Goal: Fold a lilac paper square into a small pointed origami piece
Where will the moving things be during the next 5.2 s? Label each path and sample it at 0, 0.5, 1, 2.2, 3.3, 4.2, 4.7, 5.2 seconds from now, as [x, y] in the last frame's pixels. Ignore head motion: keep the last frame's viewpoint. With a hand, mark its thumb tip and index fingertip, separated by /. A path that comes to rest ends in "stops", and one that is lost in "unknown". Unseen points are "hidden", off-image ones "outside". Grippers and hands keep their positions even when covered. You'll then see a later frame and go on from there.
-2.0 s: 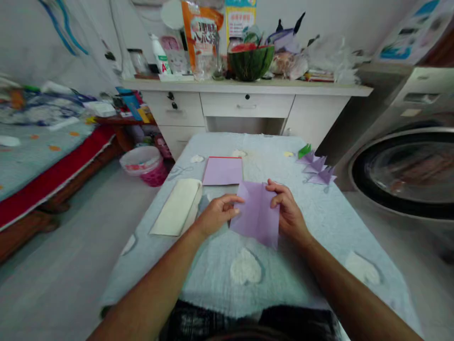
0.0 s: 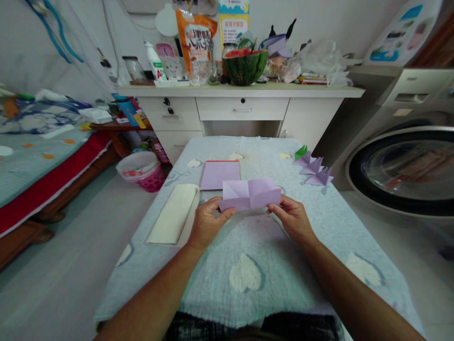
creased lilac paper square: [250, 196] [248, 200] [248, 204] [248, 210] stops
left hand: [234, 210]/[232, 210] [236, 209]/[233, 202] [235, 208]/[220, 186] [230, 205]/[230, 210] [229, 205]/[229, 209] [230, 205]/[227, 208] [226, 202]/[223, 208] [226, 202]/[225, 207]
right hand: [269, 205]/[269, 211] [265, 207]/[269, 201] [265, 208]/[264, 198] [266, 204]/[266, 209] stops

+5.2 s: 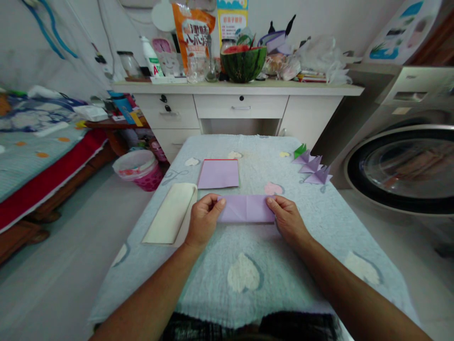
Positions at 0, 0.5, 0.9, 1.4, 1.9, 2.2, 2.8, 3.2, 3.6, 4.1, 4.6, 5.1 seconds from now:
left hand: [224, 201]/[223, 206] [225, 201]/[222, 206] [224, 202]/[223, 206] [224, 201]/[222, 207] [224, 202]/[222, 207] [224, 202]/[222, 207] [227, 207]/[226, 212] [226, 210]/[225, 215] [228, 211]/[233, 208] [236, 219]/[236, 216] [235, 228]/[235, 215] [224, 230]/[235, 220]
right hand: [267, 199]/[267, 211] [267, 199]/[267, 210] [267, 199]/[266, 210] [267, 199]/[266, 210] [267, 199]/[267, 211] [267, 199]/[268, 211] [262, 203]/[266, 213] [261, 206]/[266, 212] [264, 206]/[260, 208] [248, 214]/[257, 210] [241, 223]/[258, 211] [264, 220]/[274, 193]

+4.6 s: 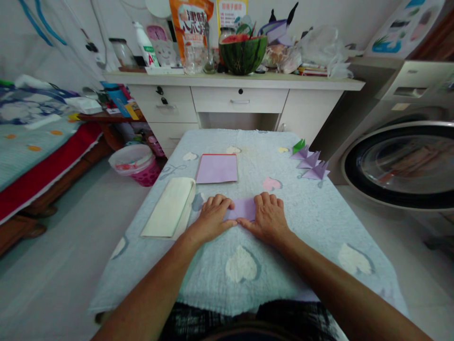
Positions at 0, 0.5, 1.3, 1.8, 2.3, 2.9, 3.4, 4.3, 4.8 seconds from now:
left hand: [233, 222]/[233, 210] [222, 224]/[233, 214] [238, 218]/[231, 214] [228, 223]/[231, 214] [231, 222]/[233, 199] [238, 228]/[238, 197] [231, 213]/[236, 211] [219, 203]/[229, 206] [223, 211]/[234, 210]
right hand: [239, 217]/[256, 206] [262, 214]/[272, 188] [245, 215]/[252, 187] [260, 218]/[267, 186] [265, 210]/[263, 192] [268, 202]/[265, 203] [264, 211]/[262, 194] [270, 213]/[259, 211] [265, 223]/[252, 218]

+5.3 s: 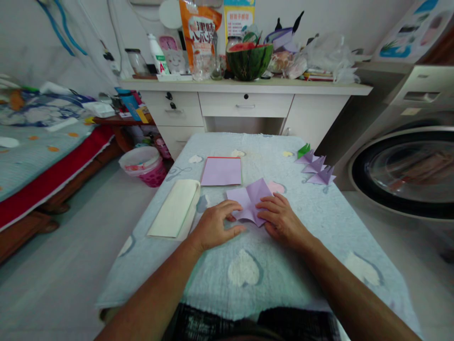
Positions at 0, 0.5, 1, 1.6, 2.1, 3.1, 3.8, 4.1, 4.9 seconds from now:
left hand: [241, 225]/[244, 213] [223, 224]/[238, 222] [224, 222]/[239, 221] [230, 221]/[234, 221] [236, 219]/[239, 219] [230, 215]/[230, 217] stops
right hand: [268, 221]/[257, 220] [275, 225]/[257, 217] [272, 225]/[255, 224] [272, 227]/[263, 226] [267, 222]/[261, 219] [265, 213]/[270, 218] [267, 211]/[271, 216] [267, 211]/[270, 215] [267, 216]/[266, 219]

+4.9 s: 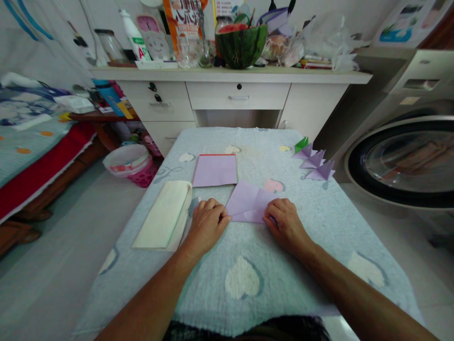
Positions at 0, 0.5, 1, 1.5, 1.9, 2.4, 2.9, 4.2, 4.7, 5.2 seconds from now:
left hand: [229, 217]/[226, 219] [228, 217]/[226, 220] [233, 231]/[233, 228] [234, 225]/[231, 228] [233, 220]/[229, 226] [233, 220]/[228, 225] [232, 220]/[228, 225] [233, 222]/[225, 225] [225, 223]/[222, 226] [223, 223]/[222, 226]
right hand: [266, 217]/[265, 220] [268, 215]/[271, 216] [272, 225]/[269, 222] [267, 218]/[273, 225] [267, 216]/[271, 222] [268, 216]/[272, 221] [267, 215]/[272, 220] [263, 219]/[256, 223] [253, 244]/[245, 222] [249, 249]/[244, 224]

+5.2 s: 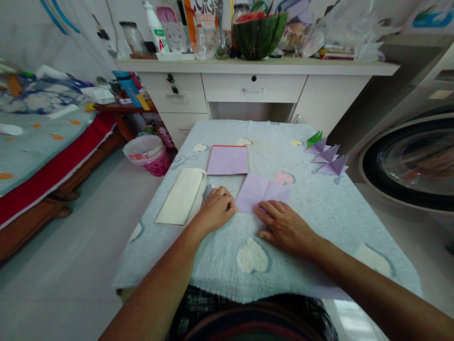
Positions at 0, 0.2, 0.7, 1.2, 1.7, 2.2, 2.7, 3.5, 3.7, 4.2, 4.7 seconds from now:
left hand: [234, 209]/[233, 211] [230, 208]/[231, 210] [224, 205]/[232, 206] [234, 207]/[233, 206] [230, 205]/[233, 205] stops
right hand: [258, 234]/[254, 211] [256, 236]/[251, 211] [245, 239]/[241, 212] [245, 239]/[241, 212] [240, 238]/[239, 209] [241, 240]/[238, 210] [239, 241]/[235, 210] [243, 226]/[244, 214] [246, 214]/[241, 209] [246, 208]/[238, 204] [245, 207]/[240, 207]

